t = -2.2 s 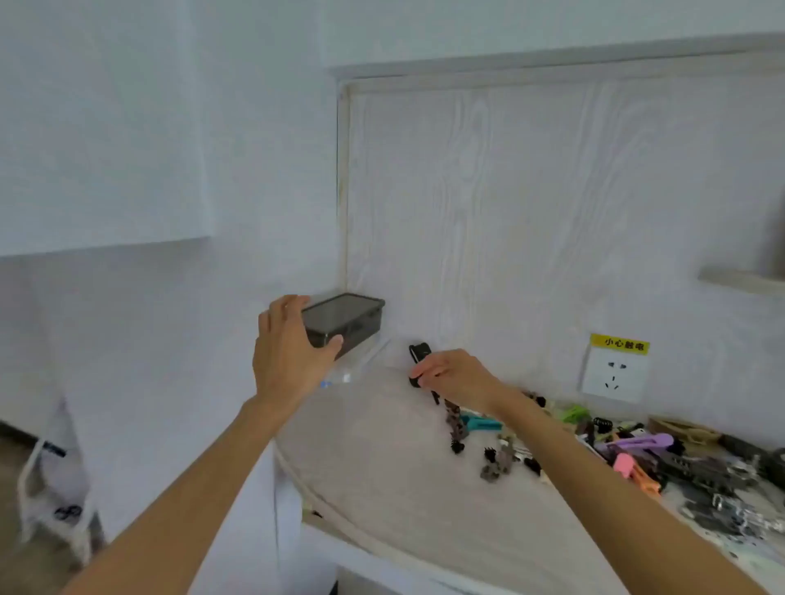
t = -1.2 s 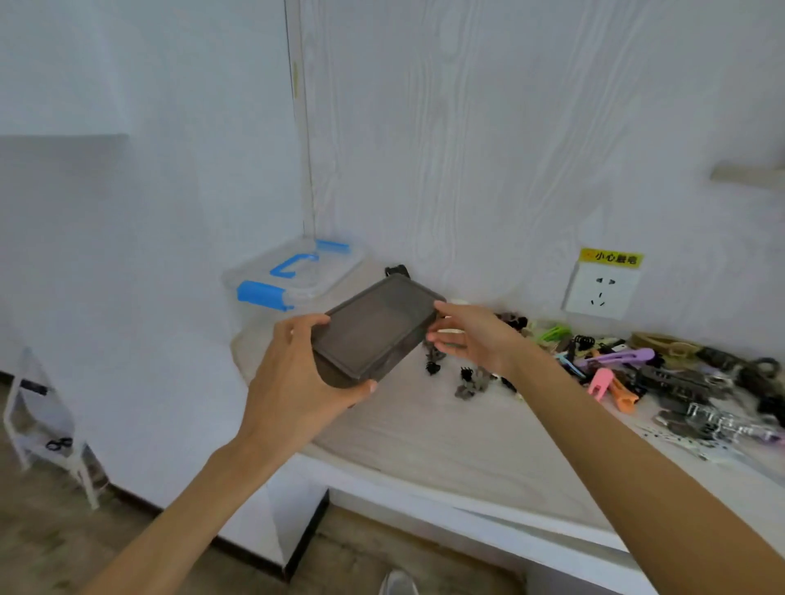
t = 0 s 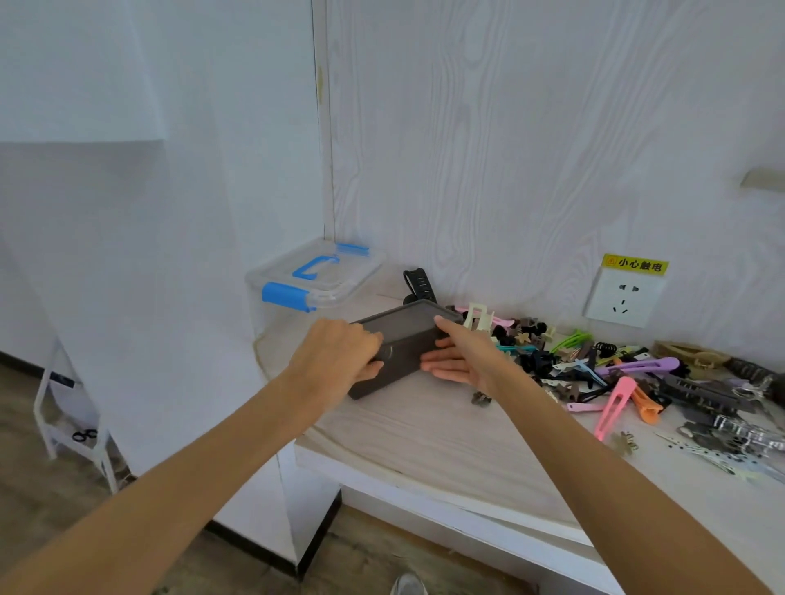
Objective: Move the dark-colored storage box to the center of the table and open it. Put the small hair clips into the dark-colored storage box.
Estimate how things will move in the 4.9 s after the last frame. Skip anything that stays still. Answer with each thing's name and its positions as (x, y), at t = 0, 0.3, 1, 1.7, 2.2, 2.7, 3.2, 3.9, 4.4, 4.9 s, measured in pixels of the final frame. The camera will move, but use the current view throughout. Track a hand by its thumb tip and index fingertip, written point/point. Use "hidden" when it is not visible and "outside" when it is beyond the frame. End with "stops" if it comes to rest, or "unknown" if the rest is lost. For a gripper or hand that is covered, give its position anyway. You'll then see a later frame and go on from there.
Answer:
dark translucent storage box: (399, 345) (401, 341) (392, 346) (387, 337) (468, 327) (484, 323) (453, 312) (471, 325) stops
bunch of small brown flower clips: (486, 393) (486, 393) (486, 393) (486, 393) (486, 393) (486, 393) (486, 393) (486, 393) (464, 382) (465, 340)
small brown flower clip: hidden hidden hidden (514, 403) (514, 403) (514, 403) (514, 403) (514, 403) (507, 390) (521, 365)
left hand: (387, 351)/(376, 338) (388, 335)/(381, 318) (373, 289)/(351, 313) (363, 265)/(353, 271) (437, 253)/(432, 265) (453, 254)/(440, 244) (454, 339)/(408, 276) (473, 329)/(423, 294) (502, 391)/(482, 371) (485, 351)/(477, 330)
right hand: (429, 321)/(428, 345) (441, 317)/(439, 321) (437, 354)/(430, 307) (441, 335)/(445, 318) (520, 368)/(521, 355) (533, 357)/(542, 310) (501, 353)/(508, 329) (524, 365)/(535, 373) (492, 402)/(484, 369) (511, 379)/(506, 350)

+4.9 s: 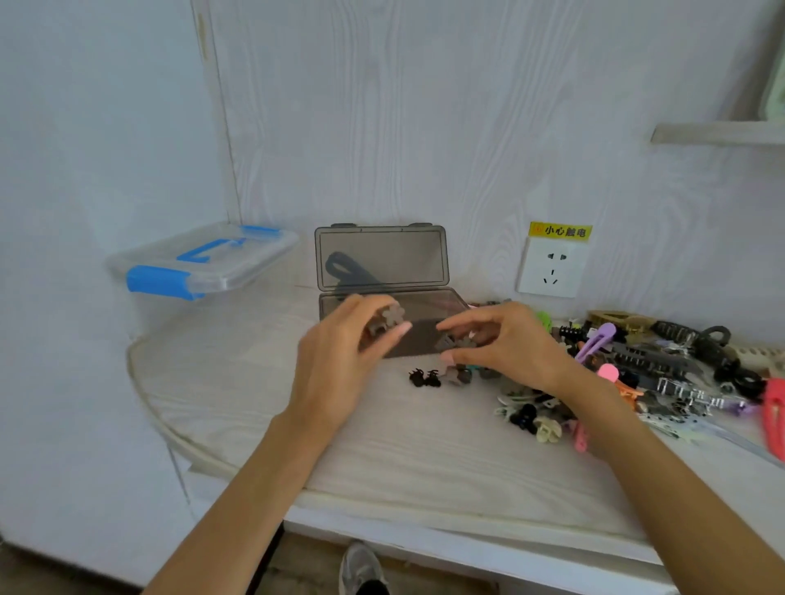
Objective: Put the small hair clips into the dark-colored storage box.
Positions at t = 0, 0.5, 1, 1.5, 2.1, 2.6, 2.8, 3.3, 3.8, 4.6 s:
bunch of small brown flower clips: (388, 319) (363, 291) hidden hidden hidden hidden hidden hidden hidden hidden
small brown flower clip: (451, 341) (408, 282) hidden hidden hidden hidden hidden hidden hidden hidden
bunch of small black and brown clips: (433, 379) (433, 379) (433, 379) (452, 376) (360, 280) hidden hidden hidden hidden hidden
small black claw clip: (417, 378) (417, 378) (417, 378) (434, 379) (350, 303) (350, 331) (350, 343) (351, 373) (351, 373) hidden
small brown claw clips: hidden (465, 374) (465, 374) (485, 361) (477, 313) (444, 302) hidden hidden hidden hidden
black flower claw clip: hidden hidden hidden hidden (548, 381) (548, 381) (548, 381) (544, 369) (533, 361) hidden
small black looped clip: (525, 418) (525, 418) (525, 418) (525, 418) (525, 418) (525, 418) (525, 418) (525, 418) (469, 383) (414, 308)
long teal hair clip: (484, 370) (484, 370) (478, 353) (520, 342) (529, 343) (538, 344) stops
left hand: (408, 326)/(399, 304) (354, 298)/(357, 263) (463, 380)/(453, 344) (485, 382)/(471, 347) (382, 277)/(369, 258) (377, 288)/(366, 256) (389, 284)/(385, 269) (546, 425)/(530, 353) (494, 367)/(482, 365) (429, 304)/(418, 294)
right hand: (441, 358)/(434, 326) (399, 295)/(405, 255) (478, 356)/(468, 344) (486, 337)/(470, 326) (471, 326)/(469, 293) (428, 301)/(412, 280) (494, 323)/(481, 319) (537, 385)/(521, 350) (510, 369)/(515, 361) (510, 389)/(495, 373)

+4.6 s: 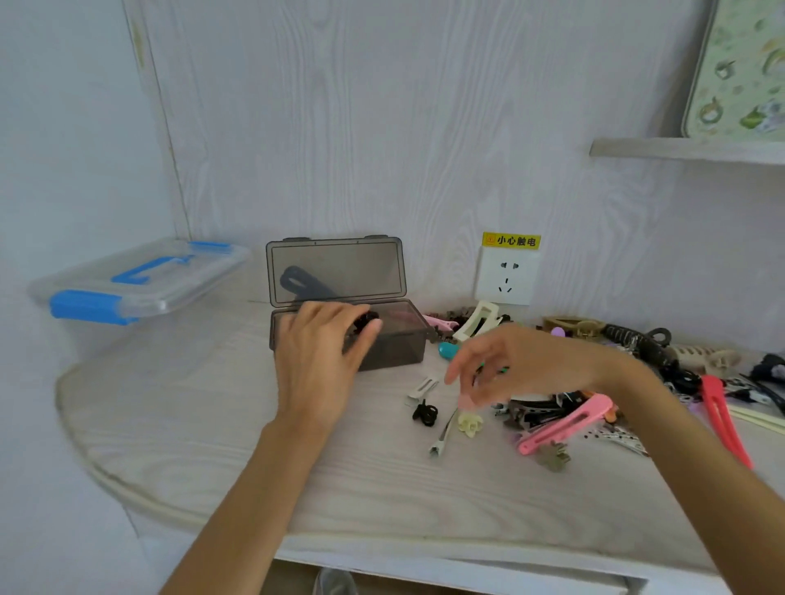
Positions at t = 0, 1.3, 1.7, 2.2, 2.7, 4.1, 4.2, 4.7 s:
small black claw clip: hidden (295, 387) (359, 315) hidden hidden hidden hidden hidden
small tan flower clip: (553, 456) (553, 456) (553, 456) (589, 461) (470, 328) hidden hidden hidden
left hand: (378, 320)/(369, 310) (334, 363)/(295, 375) (362, 320)/(356, 308) (523, 401)/(527, 376) (387, 292)/(380, 264) (494, 354)/(495, 347) (518, 363)/(499, 359) (507, 363)/(503, 352)
right hand: (457, 404)/(443, 388) (412, 312)/(402, 307) (512, 385)/(502, 381) (574, 477)/(558, 453) (460, 326)/(471, 326) (531, 363)/(520, 352) (545, 351)/(528, 348) (522, 380)/(498, 367)

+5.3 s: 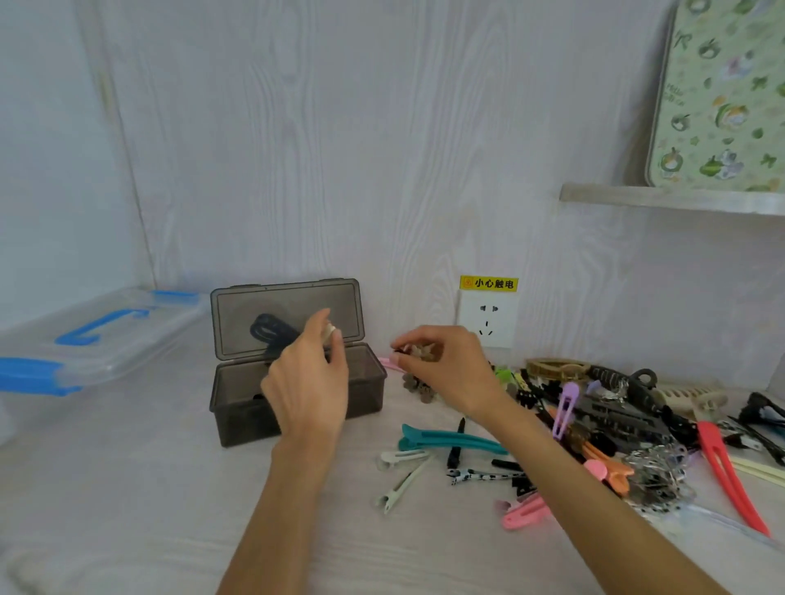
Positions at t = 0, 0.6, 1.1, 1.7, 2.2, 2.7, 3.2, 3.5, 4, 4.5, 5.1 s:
large cream rectangular claw clip: (458, 376) (458, 383) (552, 357) (575, 384) stops
small black flower clip: hidden hidden (474, 377) (475, 389) (472, 378) (361, 326) hidden hidden hidden hidden hidden
small grey-brown clip: hidden hidden hidden (439, 392) (444, 375) (314, 341) hidden hidden hidden hidden hidden
tiny black claw clip: hidden hidden hidden hidden hidden hidden hidden (441, 371) (444, 374) (364, 294) hidden
tiny brown claw clip: hidden hidden hidden hidden hidden hidden hidden (463, 383) (470, 379) (455, 324) hidden
left hand: (337, 329)/(325, 305) (400, 364)/(417, 336) (437, 391)/(424, 372) (454, 406)/(437, 371) (450, 383)/(446, 370) (323, 332)/(311, 323) (424, 359)/(436, 337) (435, 364)/(423, 369) (451, 384)/(439, 366) (373, 289)/(363, 278) (358, 311)/(343, 299)
right hand: (390, 356)/(387, 346) (450, 402)/(444, 360) (543, 365)/(531, 355) (468, 397)/(456, 372) (460, 380)/(449, 361) (356, 337)/(353, 312) (424, 400)/(441, 346) (457, 389)/(449, 358) (472, 385)/(456, 368) (442, 331)/(453, 317) (448, 329)/(437, 324)

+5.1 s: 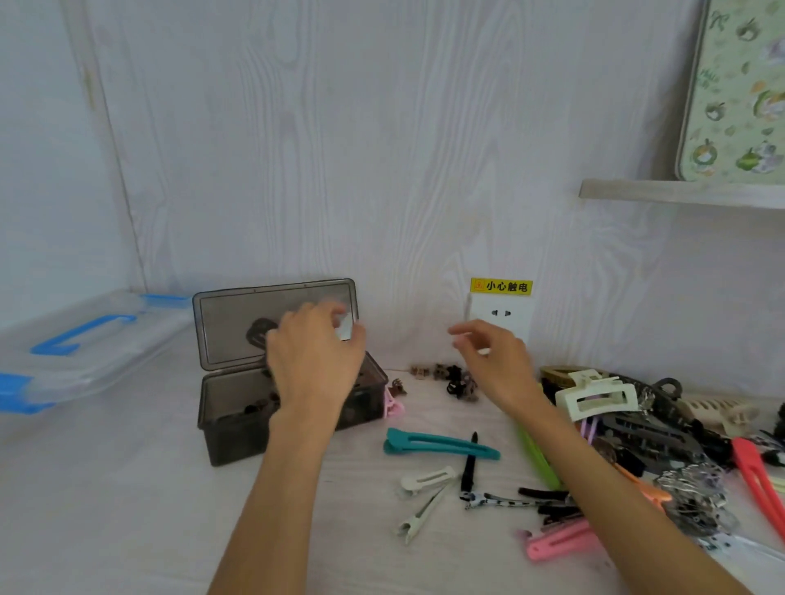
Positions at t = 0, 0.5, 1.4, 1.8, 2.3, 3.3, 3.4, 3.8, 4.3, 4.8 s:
small black round clip: hidden hidden hidden (436, 411) (436, 411) (446, 416) (445, 412) (303, 336) hidden hidden
pair of small black and tan clips: hidden hidden hidden (439, 375) (439, 375) (466, 400) (467, 394) (409, 325) hidden hidden
left hand: (361, 316)/(345, 303) (407, 398)/(412, 390) (294, 326)/(291, 318) (404, 349)/(416, 330) (422, 407)/(414, 380) (454, 423)/(450, 405) (453, 413)/(452, 394) (321, 334)/(309, 316) (296, 362)/(301, 349) (540, 443)/(556, 426)
right hand: (458, 335)/(446, 330) (467, 399)/(452, 361) (336, 339)/(322, 315) (453, 341)/(423, 340) (468, 388)/(426, 383) (451, 410)/(444, 401) (453, 401)/(444, 390) (395, 335)/(400, 308) (349, 362)/(351, 324) (628, 438)/(588, 437)

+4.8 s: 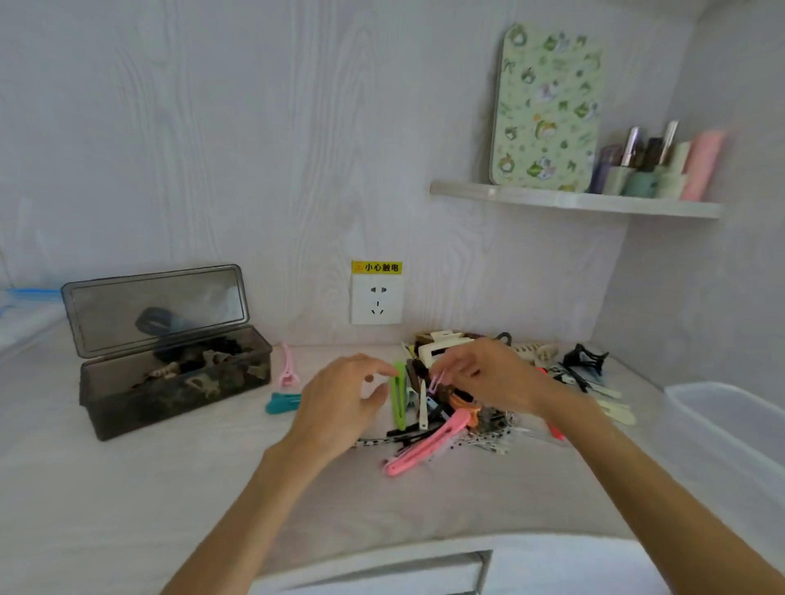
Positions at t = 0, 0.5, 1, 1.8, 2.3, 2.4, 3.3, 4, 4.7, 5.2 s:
long green hair clip: (399, 393) (347, 372) (335, 372) stops
small dark brown clip: hidden (450, 386) (441, 383) (350, 330) hidden hidden hidden hidden hidden hidden
mini black clip: hidden hidden hidden hidden hidden hidden hidden (402, 351) (410, 327) (390, 318)
left hand: (390, 383)/(402, 370) (361, 378)/(375, 372) (427, 423)/(429, 417) (279, 347)/(280, 334) (197, 372)/(204, 345) (219, 364)/(230, 336) (361, 354)/(391, 344) (415, 352)/(405, 341) (421, 325)/(414, 315) (402, 317)/(397, 313)
right hand: (453, 373)/(427, 376) (449, 383)/(437, 377) (431, 393)/(438, 393) (347, 337)/(344, 323) (247, 350)/(238, 338) (302, 350)/(290, 349) (447, 386)/(441, 384) (515, 368)/(511, 367) (493, 327)/(479, 332) (472, 305)/(454, 307)

